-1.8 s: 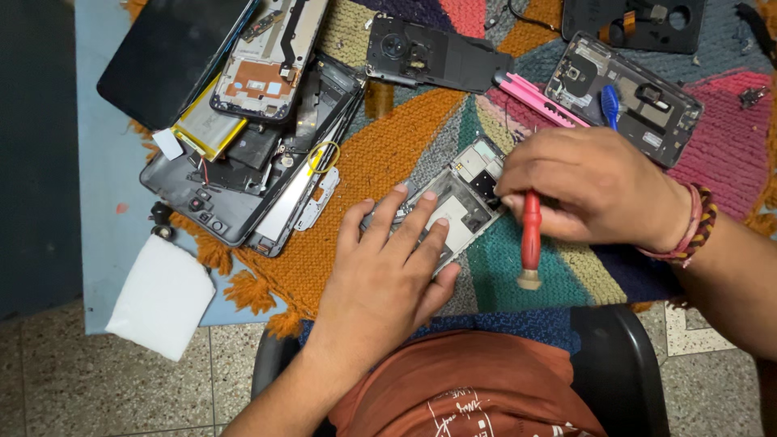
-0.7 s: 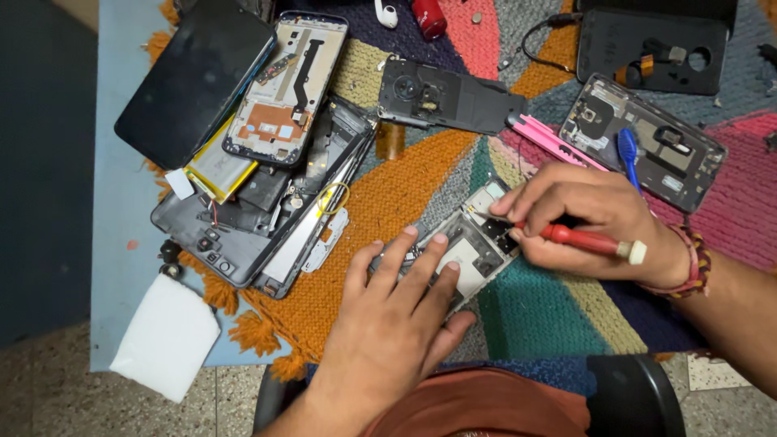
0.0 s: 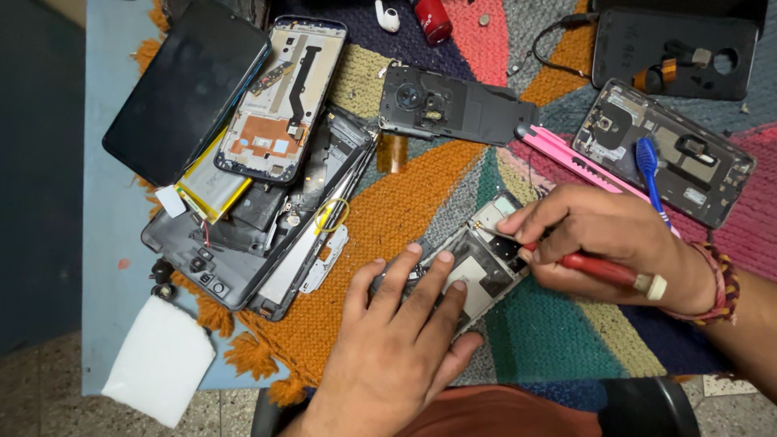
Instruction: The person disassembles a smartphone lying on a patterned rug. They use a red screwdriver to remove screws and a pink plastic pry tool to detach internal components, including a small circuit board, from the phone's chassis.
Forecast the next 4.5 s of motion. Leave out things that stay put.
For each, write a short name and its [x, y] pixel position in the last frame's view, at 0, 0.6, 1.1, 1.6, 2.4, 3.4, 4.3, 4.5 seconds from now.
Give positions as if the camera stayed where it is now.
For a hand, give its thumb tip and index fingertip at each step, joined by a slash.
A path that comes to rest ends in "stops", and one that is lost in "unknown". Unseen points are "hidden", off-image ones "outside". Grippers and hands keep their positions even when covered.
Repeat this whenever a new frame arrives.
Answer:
red screwdriver: [579, 262] [556, 261] [550, 271] [549, 284] [566, 287] [653, 220] [580, 131] [580, 131]
right hand: [529, 268]/[544, 262] [540, 277]/[542, 265] [536, 285]/[525, 263] [523, 265]/[524, 256] [528, 285]/[533, 276] [583, 210]/[601, 196] [682, 218]/[686, 179] [679, 279]/[672, 240]

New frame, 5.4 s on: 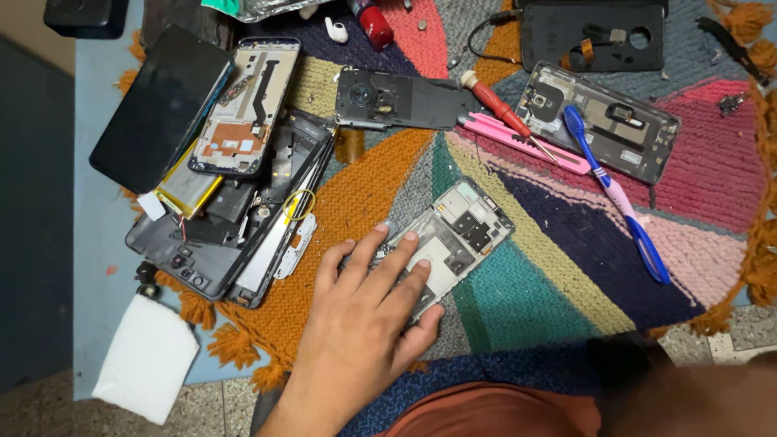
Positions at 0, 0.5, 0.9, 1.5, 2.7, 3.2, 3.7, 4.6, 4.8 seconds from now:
pink utility knife: [524, 143] [524, 143] [522, 142] [526, 145] [682, 112] [611, 212] [581, 257] [556, 277] [555, 278]
pink and blue toothbrush: [614, 192] [630, 145] [594, 121] [593, 120] [638, 143] stops
gray metal phone back cover: [599, 121] [599, 116] [598, 112] [592, 109] [585, 112] stops
right hand: [571, 354]/[538, 325] [601, 209]/[610, 178] [563, 189]/[570, 148] [563, 182]/[563, 150] [679, 164]/[667, 127] [511, 225]/[523, 216] [501, 254]/[507, 242] [494, 255]/[512, 255] [496, 255]/[513, 257]

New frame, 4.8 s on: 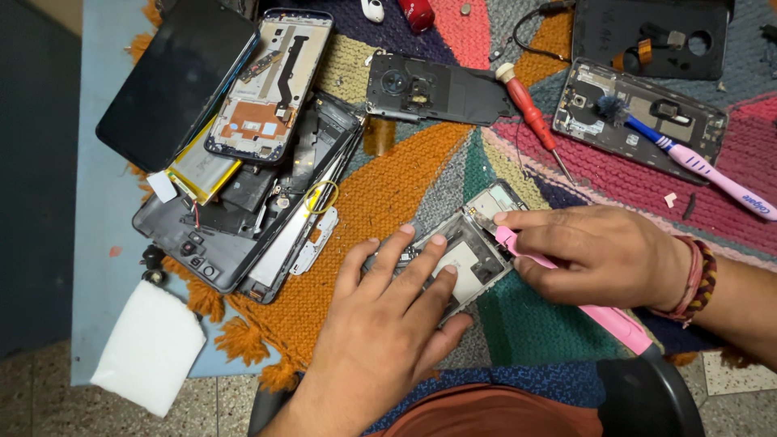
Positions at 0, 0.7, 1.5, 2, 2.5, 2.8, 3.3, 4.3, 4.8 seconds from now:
pink utility knife: [575, 288] [570, 284] [580, 291] [579, 287] [578, 288] [580, 286] [582, 288] [559, 280] [604, 262]
right hand: [525, 263]/[544, 267] [522, 257]/[527, 255] [533, 266]/[531, 261] [532, 266]/[527, 258] [528, 265]/[529, 256] [526, 266]/[527, 254] [530, 267]/[526, 254] [520, 257]/[539, 254] [518, 241]/[535, 227]

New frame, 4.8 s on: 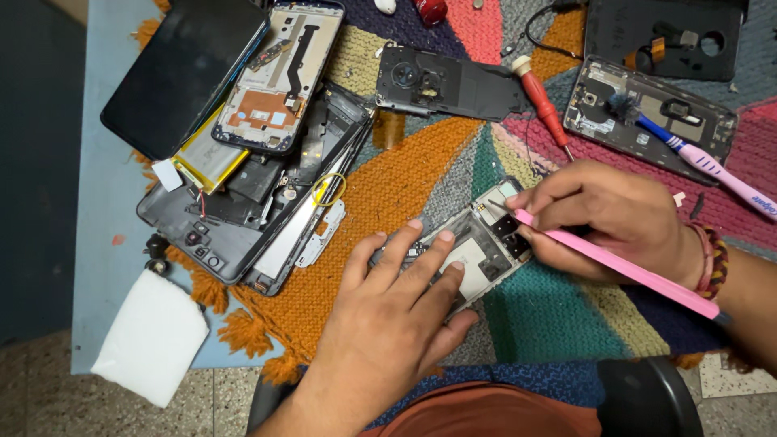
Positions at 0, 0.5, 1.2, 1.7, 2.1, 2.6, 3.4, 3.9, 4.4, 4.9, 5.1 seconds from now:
pink utility knife: [613, 261] [629, 241] [607, 265] [615, 260] [645, 235] [572, 253] [589, 254] [724, 226] [670, 269] [591, 276] [593, 276]
silver phone chassis: [465, 249] [465, 248] [465, 248] [464, 248] [465, 248] [465, 251] [464, 253] [473, 259] [472, 265] stops
left hand: [470, 321]/[457, 272] [470, 322]/[457, 273] [470, 319]/[457, 271] [469, 320]/[456, 271] [471, 324]/[456, 273] [451, 288]/[418, 238] [416, 273]/[397, 241] [434, 288]/[421, 268] [440, 296]/[427, 280] stops
right hand: [526, 238]/[544, 224] [531, 237]/[534, 223] [536, 257]/[524, 241] [521, 246]/[521, 232] [539, 219]/[548, 204] [527, 271]/[541, 227] [531, 278]/[571, 234] [642, 214]/[622, 185] [565, 223]/[555, 197] [530, 264]/[521, 244] [531, 265]/[525, 247]

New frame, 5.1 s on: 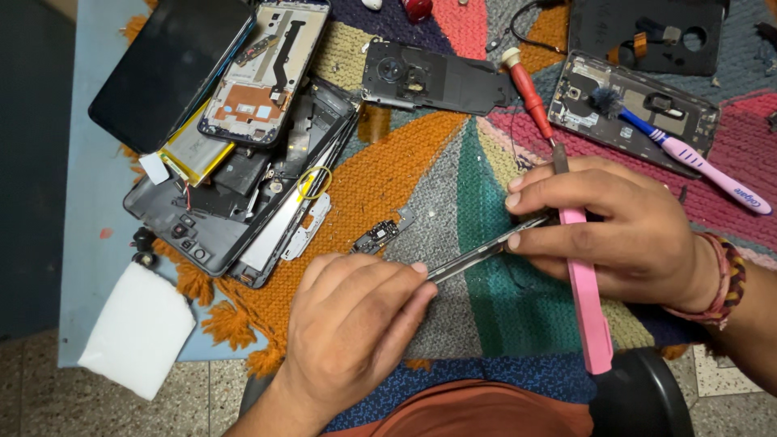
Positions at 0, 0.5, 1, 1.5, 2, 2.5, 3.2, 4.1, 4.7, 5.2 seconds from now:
pink utility knife: [583, 273] [603, 268] [554, 285] [541, 293] [527, 292] [523, 286] [523, 287] [532, 278] [576, 276] [632, 217]
silver phone chassis: [461, 261] [455, 266] [462, 275] [468, 276] [467, 276] [470, 280] [470, 281] [469, 281] [468, 274] [470, 274]
left hand: [431, 293]/[417, 276] [413, 284]/[403, 254] [414, 302]/[425, 268] [419, 311]/[434, 285] [424, 321]/[441, 291] [428, 325]/[445, 293] [428, 324]/[446, 295] [419, 299]/[427, 275] [437, 301]/[428, 267] [472, 389]/[457, 287]
right hand: [522, 262]/[516, 243] [524, 262]/[528, 223] [485, 272]/[496, 234] [484, 254]/[488, 236] [477, 250]/[483, 232] [480, 238]/[482, 229] [471, 246]/[475, 232] [477, 241]/[475, 221] [495, 228]/[488, 209] [534, 200]/[527, 198]

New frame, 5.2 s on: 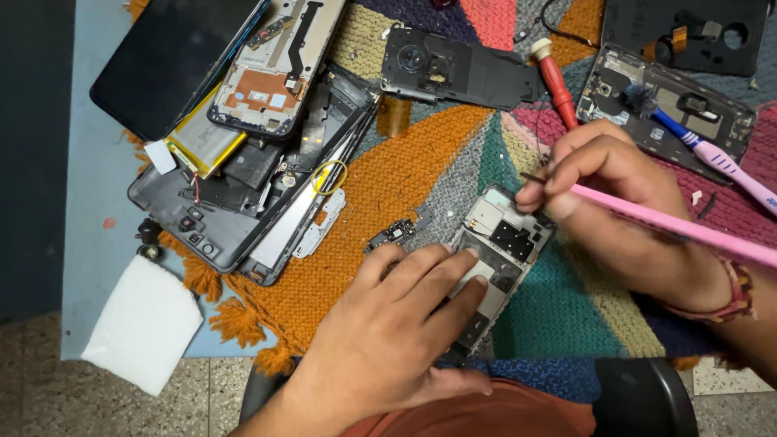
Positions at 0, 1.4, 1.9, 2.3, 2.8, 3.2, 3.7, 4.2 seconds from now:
pink utility knife: [668, 223] [606, 301] [613, 299] [612, 300] [606, 300] [602, 303] [656, 267] [643, 287]
silver phone chassis: [488, 274] [482, 271] [482, 267] [477, 266] [474, 265] [475, 264] [476, 266] [469, 256]
left hand: [487, 392]/[475, 288] [481, 365]/[474, 279] [460, 344]/[468, 275] [450, 339]/[468, 274] [450, 338]/[467, 274] [449, 340]/[466, 277] [450, 339]/[466, 278] [439, 324]/[463, 274]
right hand: [561, 200]/[553, 196] [520, 277]/[515, 258] [521, 277]/[520, 260] [525, 277]/[524, 261] [529, 277]/[522, 260] [526, 272]/[519, 258] [541, 241]/[557, 230] [533, 266]/[542, 254]

